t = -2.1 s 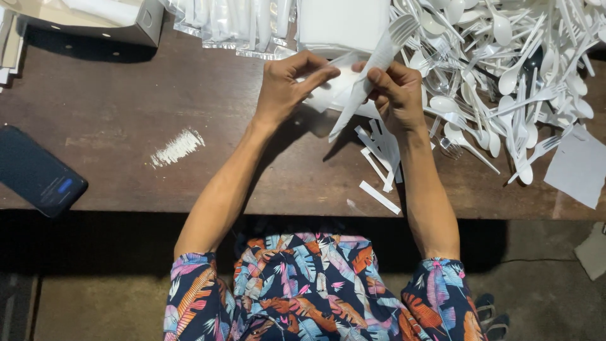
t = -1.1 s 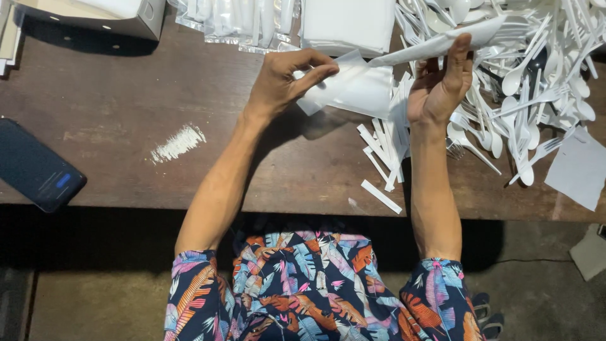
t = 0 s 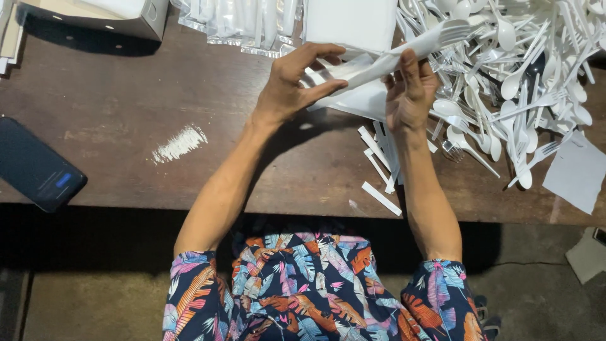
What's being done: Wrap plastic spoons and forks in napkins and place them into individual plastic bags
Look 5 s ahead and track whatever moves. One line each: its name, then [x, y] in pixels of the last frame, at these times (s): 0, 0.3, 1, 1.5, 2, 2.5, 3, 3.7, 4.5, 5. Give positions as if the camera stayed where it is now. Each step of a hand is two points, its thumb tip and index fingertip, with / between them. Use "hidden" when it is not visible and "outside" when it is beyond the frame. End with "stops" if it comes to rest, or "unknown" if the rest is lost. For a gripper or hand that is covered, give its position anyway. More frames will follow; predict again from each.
napkin-wrapped spoon and fork: [396, 59] [385, 63] [368, 67] [364, 73] [356, 76] [335, 95] [326, 99] [318, 104] [321, 102] [323, 103]
clear plastic bag: [337, 78] [336, 80] [327, 87] [323, 89] [320, 90] [313, 97] [309, 98] [312, 100] [318, 98] [324, 97]
left hand: [346, 86]/[341, 50] [346, 93]/[343, 57] [341, 92]/[343, 74] [338, 90]/[342, 79] [335, 94]/[337, 75] [338, 97]/[339, 78] [336, 95]/[337, 75] [338, 93]/[340, 74] [340, 98]/[339, 75] [340, 97]/[342, 85]
right hand: [408, 59]/[406, 51] [390, 67]/[390, 61] [384, 71]/[378, 56] [402, 61]/[406, 58] [397, 59]/[397, 57] [366, 74]/[368, 73] [374, 72]/[374, 69] [363, 77]/[361, 83] [366, 78]/[365, 81] [365, 76]/[365, 74]

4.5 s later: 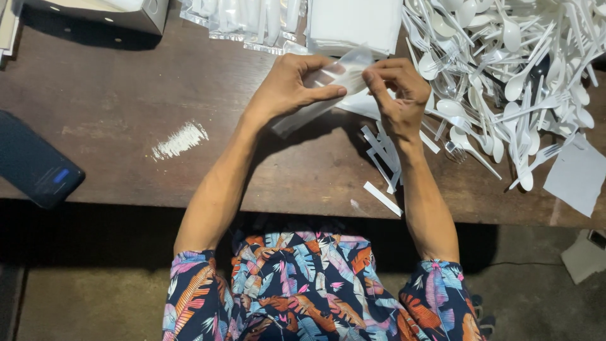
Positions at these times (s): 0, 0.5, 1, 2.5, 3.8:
napkin-wrapped spoon and fork: [324, 99] [326, 100] [346, 83] [350, 65] [331, 43]
clear plastic bag: [321, 95] [327, 93] [346, 73] [352, 55] [332, 40]
left hand: [343, 94]/[343, 71] [344, 94]/[346, 82] [317, 79]/[312, 65] [328, 68]/[321, 44] [318, 49]/[304, 24]
right hand: [371, 75]/[369, 77] [369, 73]/[369, 71] [399, 58]/[397, 60] [407, 54]/[406, 55] [407, 102]/[418, 105]

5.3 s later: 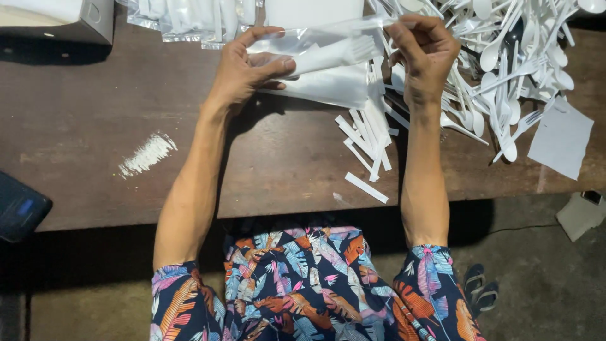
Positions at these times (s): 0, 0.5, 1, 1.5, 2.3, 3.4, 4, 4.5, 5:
napkin-wrapped spoon and fork: [322, 58] [333, 64] [331, 68] [333, 67] [333, 69] [338, 75] [339, 79] [342, 55] [349, 54]
clear plastic bag: [324, 48] [330, 55] [333, 59] [338, 55] [339, 59] [340, 67] [340, 72] [342, 49] [347, 49]
paper-wrapped toothpick: [365, 26] [353, 35] [345, 47] [347, 48] [339, 52] [328, 69] hidden hidden hidden
left hand: [294, 65]/[283, 35] [304, 74]/[296, 43] [308, 76]/[299, 44] [318, 76]/[307, 49] [320, 80]/[310, 53] [324, 84]/[319, 66] [323, 84]/[319, 74] [315, 66]/[314, 64] [327, 87]/[325, 69]
right hand: [395, 27]/[403, 26] [383, 35]/[387, 33] [403, 26]/[363, 39] [384, 38]/[383, 34] [378, 45]/[368, 45] [358, 69]/[362, 63] [351, 77]/[351, 65] [386, 43]/[414, 13] [352, 50]/[359, 34]

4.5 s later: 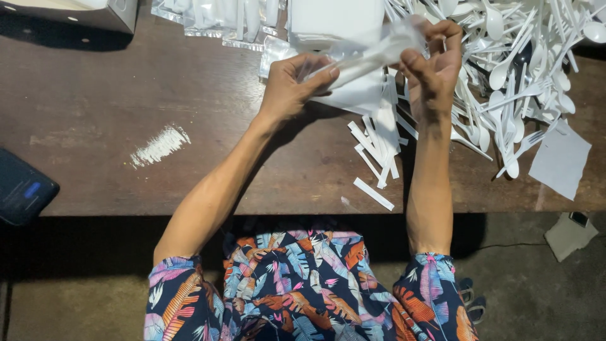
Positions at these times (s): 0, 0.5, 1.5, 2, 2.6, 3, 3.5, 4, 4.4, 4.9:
napkin-wrapped spoon and fork: [362, 63] [368, 62] [350, 38] [366, 27] [340, 4] outside outside outside hidden hidden
clear plastic bag: [362, 57] [366, 57] [346, 38] [364, 27] [339, 4] outside outside outside hidden hidden
left hand: [337, 71]/[335, 69] [346, 92]/[345, 75] [340, 85]/[338, 70] [338, 84]/[334, 77] [318, 53]/[313, 47] [270, 21]/[261, 20] [242, 16]/[238, 12] [251, 28]/[244, 24] [251, 27]/[250, 24] [325, 45]/[327, 23]
right hand: [407, 55]/[435, 28] [374, 58]/[381, 43] [338, 78]/[339, 69] [350, 63]/[353, 65] [328, 46]/[333, 36] [285, 16]/outside outside [271, 15]/[272, 4] outside [364, 23]/[371, 26]

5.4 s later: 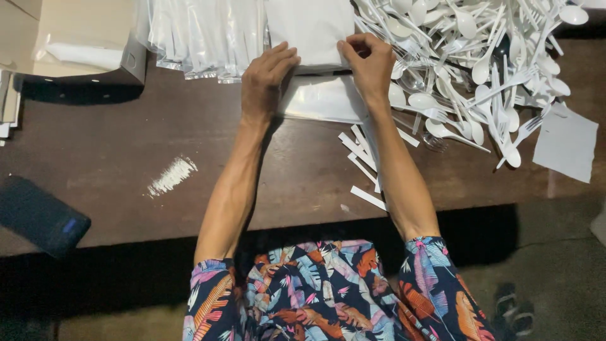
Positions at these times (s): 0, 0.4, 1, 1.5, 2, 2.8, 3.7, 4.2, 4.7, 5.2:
white paper napkin: [311, 28] [307, 27] [308, 36] [305, 33] [313, 139] [309, 158] stops
left hand: [297, 66]/[298, 56] [283, 59]/[291, 49] [281, 68]/[281, 65] [290, 57]/[288, 55] [297, 177]/[294, 169] [296, 182]/[301, 138] [421, 53]/[429, 34] [447, 42]/[471, 20] [450, 29]/[473, 24] [429, 31]/[459, 14]
right hand: [341, 44]/[344, 41] [352, 34]/[356, 27] [336, 46]/[353, 31] [354, 28]/[356, 43] [337, 148]/[337, 122] [327, 172]/[325, 151] [490, 38]/[510, 19] [496, 41]/[528, 10] [501, 38]/[523, 7] [519, 4]/outside

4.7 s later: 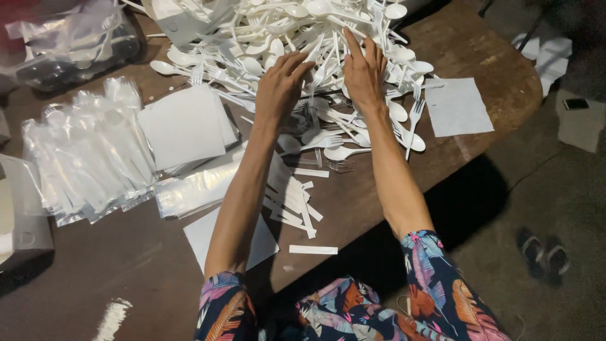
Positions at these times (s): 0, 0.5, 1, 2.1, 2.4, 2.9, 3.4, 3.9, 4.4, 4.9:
white plastic spoon: hidden hidden [261, 90] [211, 185] [217, 187] [222, 207] [198, 220] [218, 235] stops
white plastic fork: hidden [350, 14] [354, 74] [215, 185] [220, 188] [225, 208] [200, 221] [220, 236] [219, 241] [222, 236]
left hand: [298, 72]/[312, 61] [270, 89]/[278, 71] [257, 92]/[247, 76] [187, 182]/[184, 174] [193, 188]/[192, 177] [184, 199]/[196, 195] [168, 210]/[175, 219] [185, 231]/[186, 232] [189, 229]/[188, 230] [196, 230]/[188, 226]
right hand: [349, 55]/[347, 28] [346, 25]/[367, 9] [332, 72]/[340, 51] [199, 168]/[200, 160] [198, 175]/[203, 163] [199, 199]/[202, 182] [228, 230]/[226, 217] [236, 242]/[240, 229] [236, 247]/[247, 235] [237, 243]/[246, 234]

